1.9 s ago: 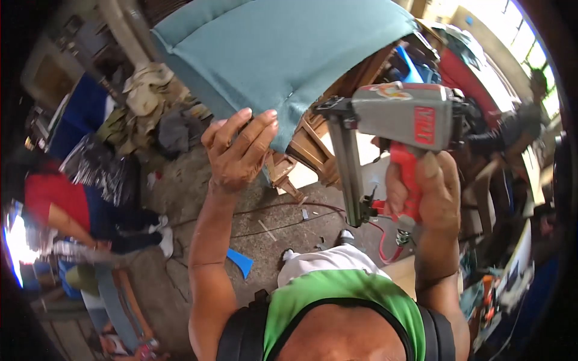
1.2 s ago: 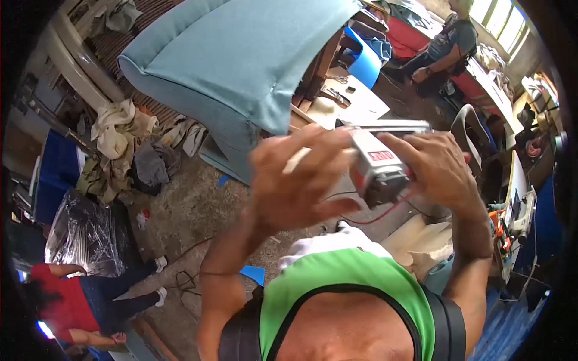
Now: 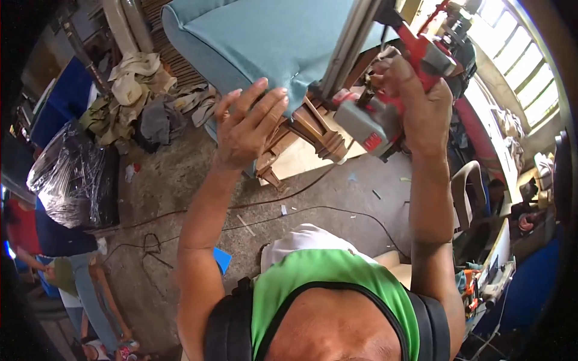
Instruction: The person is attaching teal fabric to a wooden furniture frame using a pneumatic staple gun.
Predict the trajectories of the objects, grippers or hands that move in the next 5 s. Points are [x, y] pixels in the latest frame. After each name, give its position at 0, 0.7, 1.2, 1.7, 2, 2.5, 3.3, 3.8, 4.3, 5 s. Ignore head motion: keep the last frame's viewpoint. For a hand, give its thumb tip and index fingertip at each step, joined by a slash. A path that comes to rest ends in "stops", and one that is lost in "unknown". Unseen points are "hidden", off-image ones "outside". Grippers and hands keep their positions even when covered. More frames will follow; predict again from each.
grey and red pneumatic staple gun: [379, 90] [342, 82] [328, 78] [332, 79] [321, 79] [331, 85] [322, 81] [303, 74] [337, 87] [409, 159]
left hand: [276, 113]/[281, 100] [284, 119]/[286, 111] [280, 119]/[285, 113] [282, 116]/[290, 116] [286, 119]/[292, 118] [290, 121]/[292, 121] [290, 127]/[292, 126] [288, 131]/[289, 131] [255, 126]/[258, 117] [290, 6]/[276, 1]
right hand: [396, 58]/[384, 64] [347, 44]/[348, 64] [327, 38]/[333, 60] [344, 32]/[344, 59] [334, 25]/[339, 55] [340, 36]/[343, 67] [346, 20]/[345, 53] [323, 10]/[321, 40] [350, 32]/[352, 59] [429, 152]/[415, 153]

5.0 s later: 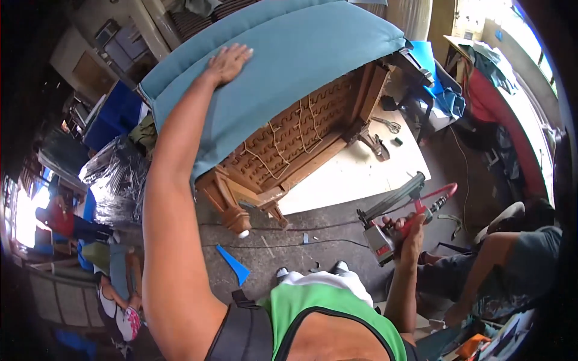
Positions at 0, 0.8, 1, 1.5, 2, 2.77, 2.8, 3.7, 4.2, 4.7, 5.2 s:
grey and red pneumatic staple gun: [393, 221] [380, 171] [357, 149] [426, 114] [426, 62] [402, 59] [403, 59] [394, 67] [389, 68] [383, 74] [384, 78]
left hand: [239, 54]/[235, 47] [370, 161]/[372, 166] [349, 135]/[350, 142] [362, 60]/[370, 71] [341, 40]/[354, 51] [364, 49]/[357, 49] [365, 49]/[358, 49] [362, 54]/[357, 57] [354, 53]/[358, 64] [356, 54]/[356, 68] [350, 63]/[349, 72]
right hand: [423, 213]/[406, 213] [414, 166]/[392, 162] [379, 191]/[385, 175] [415, 137]/[416, 128] [425, 80]/[419, 74] [409, 68]/[398, 79] [409, 68]/[399, 79] [393, 80]/[389, 83] [387, 81]/[384, 79] [381, 87]/[378, 88] [383, 91]/[378, 91]

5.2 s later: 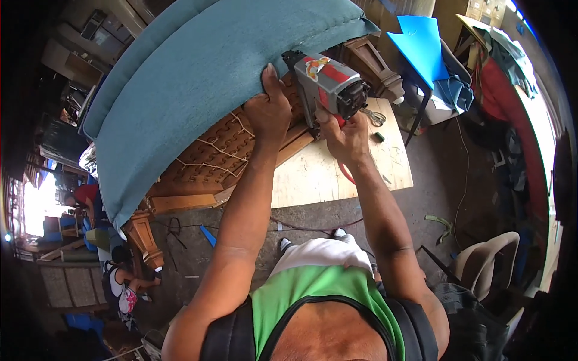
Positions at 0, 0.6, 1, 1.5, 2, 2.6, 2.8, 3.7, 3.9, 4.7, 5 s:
grey and red pneumatic staple gun: [327, 88] [314, 90] [311, 95] [328, 95] [302, 102] [285, 107] [287, 110] [262, 126] [265, 126] [255, 135] [246, 141]
left hand: [273, 69]/[282, 78] [269, 73]/[277, 91] [261, 78]/[278, 92] [257, 87]/[258, 86] [245, 87]/[255, 91] [214, 94]/[246, 111] [231, 101]/[240, 107] [219, 111]/[227, 109] [213, 109]/[234, 118] [200, 125]/[217, 127] [200, 127]/[214, 128]
right hand: [318, 111]/[318, 107] [303, 113]/[306, 113] [305, 116]/[304, 105] [318, 115]/[317, 103] [294, 126]/[295, 124] [274, 134]/[280, 126] [279, 136]/[282, 126] [252, 152]/[257, 140] [253, 151]/[257, 139] [243, 163]/[249, 152] [235, 167]/[241, 155]

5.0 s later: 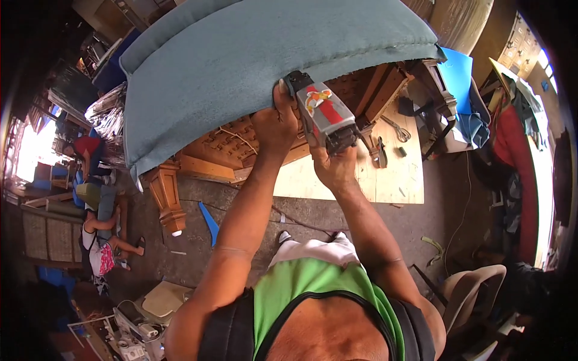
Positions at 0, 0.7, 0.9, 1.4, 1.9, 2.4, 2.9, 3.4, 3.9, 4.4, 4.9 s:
grey and red pneumatic staple gun: [323, 115] [310, 119] [313, 125] [299, 127] [339, 127] [328, 136] [335, 131] [337, 141] [309, 131] [293, 128] [285, 131]
left hand: [282, 86]/[290, 94] [263, 93]/[276, 103] [259, 97]/[271, 112] [257, 102]/[269, 106] [122, 174]/[130, 175] outside [128, 85]/[131, 78] [225, 158]/[244, 125] [257, 101]/[268, 111] [256, 104]/[266, 104] [218, 103]/[240, 117]
right hand: [307, 136]/[312, 127] [292, 146]/[300, 134] [294, 151]/[300, 144] [283, 149]/[286, 137] [322, 150]/[325, 147] [312, 148]/[309, 162] [312, 151]/[312, 153] [314, 158]/[320, 146] [295, 158]/[302, 137] [276, 152]/[284, 137] [268, 153]/[276, 139]

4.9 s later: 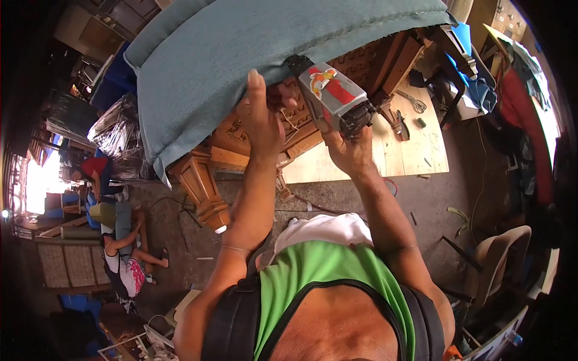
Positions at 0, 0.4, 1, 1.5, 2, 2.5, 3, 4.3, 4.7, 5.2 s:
grey and red pneumatic staple gun: [331, 98] [335, 105] [323, 102] [310, 108] [299, 114] [286, 119] [294, 130] [327, 148] [313, 150] [286, 146]
left hand: [254, 74]/[280, 88] [276, 86]/[287, 94] [260, 81]/[269, 84] [264, 89]/[272, 91] [254, 95]/[265, 95] [248, 101]/[264, 105] [244, 108]/[264, 118] [188, 109]/[184, 105] [207, 126]/[204, 113] [213, 135]/[215, 126]
right hand: [317, 123]/[320, 108] [318, 129]/[321, 114] [308, 132]/[311, 117] [294, 133]/[297, 120] [285, 143]/[292, 125] [276, 152]/[287, 128] [278, 160]/[285, 143] [317, 181]/[312, 162] [301, 189]/[298, 170] [269, 182]/[274, 165]

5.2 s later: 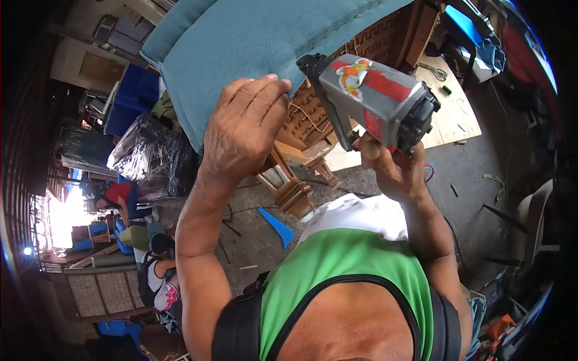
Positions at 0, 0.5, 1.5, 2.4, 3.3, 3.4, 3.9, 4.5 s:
grey and red pneumatic staple gun: [372, 104] [347, 101] [342, 88] [352, 103] [359, 109] [349, 118] [334, 114] [350, 117]
left hand: [278, 107]/[281, 95] [285, 116]/[285, 106] [281, 122]/[283, 110] [268, 122]/[271, 104] [283, 145]/[247, 64] [277, 150]/[256, 83] [275, 151]/[260, 100] [268, 158]/[258, 123]
right hand: [362, 145]/[358, 128] [341, 133]/[340, 128] [336, 127]/[337, 121] [360, 151]/[357, 145] [360, 156]/[358, 147] [350, 170]/[352, 144] [336, 157]/[344, 154] [345, 164]/[347, 156]

